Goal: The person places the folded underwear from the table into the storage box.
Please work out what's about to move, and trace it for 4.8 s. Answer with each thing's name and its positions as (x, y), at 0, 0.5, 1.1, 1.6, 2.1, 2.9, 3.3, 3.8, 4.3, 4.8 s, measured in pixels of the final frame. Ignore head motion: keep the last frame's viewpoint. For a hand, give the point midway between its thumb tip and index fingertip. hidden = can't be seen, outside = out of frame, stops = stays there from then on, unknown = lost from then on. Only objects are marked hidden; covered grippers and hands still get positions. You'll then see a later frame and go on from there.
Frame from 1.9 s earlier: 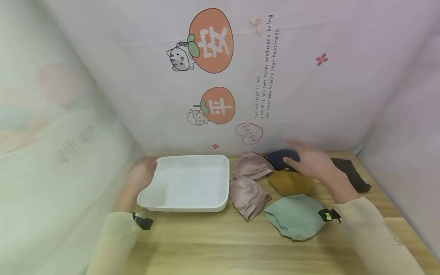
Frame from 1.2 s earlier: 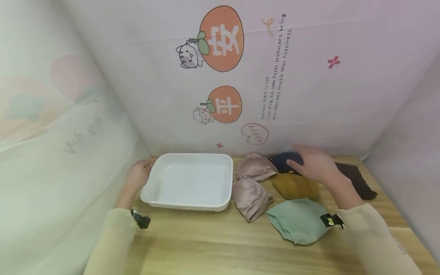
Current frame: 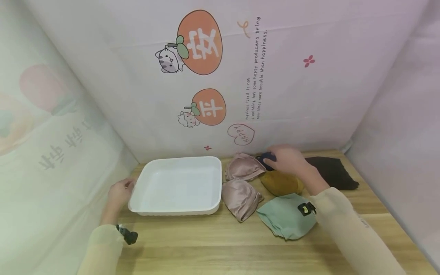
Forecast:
right hand: (270, 156) (266, 157) (264, 161) (264, 162) (261, 162) (258, 162) (257, 161) (254, 163) (253, 165) (250, 167)

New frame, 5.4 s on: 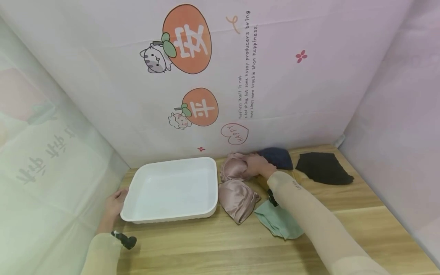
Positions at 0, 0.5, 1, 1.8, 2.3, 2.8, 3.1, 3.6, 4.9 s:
pink satin folded bra: (237, 167) (234, 169) (234, 168) (231, 152) (226, 142) (212, 142) (206, 139) (200, 153) (193, 183)
right hand: (242, 166) (244, 171) (248, 169) (244, 152) (238, 145) (227, 145) (222, 144) (213, 156) (205, 173)

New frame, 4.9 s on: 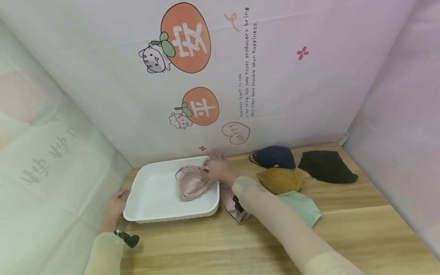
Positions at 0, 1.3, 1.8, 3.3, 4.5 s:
right hand: (207, 172) (224, 159) (231, 157) (266, 149) (282, 150)

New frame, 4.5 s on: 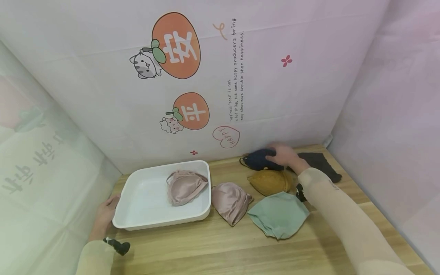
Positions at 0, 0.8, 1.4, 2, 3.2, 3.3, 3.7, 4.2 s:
navy blue folded bra: (263, 160) (261, 159) (259, 159) (258, 160) (254, 149) (253, 149) (248, 147) (238, 149)
right hand: (271, 152) (272, 159) (272, 162) (271, 162) (268, 152) (268, 152) (262, 152) (253, 152)

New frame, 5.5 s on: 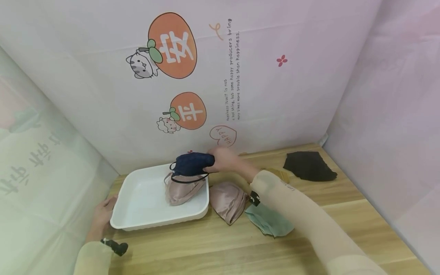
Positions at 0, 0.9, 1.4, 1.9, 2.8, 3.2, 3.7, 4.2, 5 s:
navy blue folded bra: (194, 163) (178, 181) (175, 188) (185, 201) (189, 201) stops
right hand: (211, 166) (195, 180) (192, 186) (193, 197) (200, 182) (207, 177) (215, 173) (221, 169) (231, 165)

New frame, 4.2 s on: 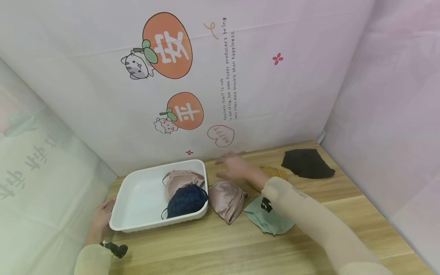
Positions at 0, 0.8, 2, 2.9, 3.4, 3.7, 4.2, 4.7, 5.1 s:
right hand: (220, 169) (229, 164) (247, 161) (262, 163) (268, 165) (271, 167) (275, 172) (276, 177) (276, 178)

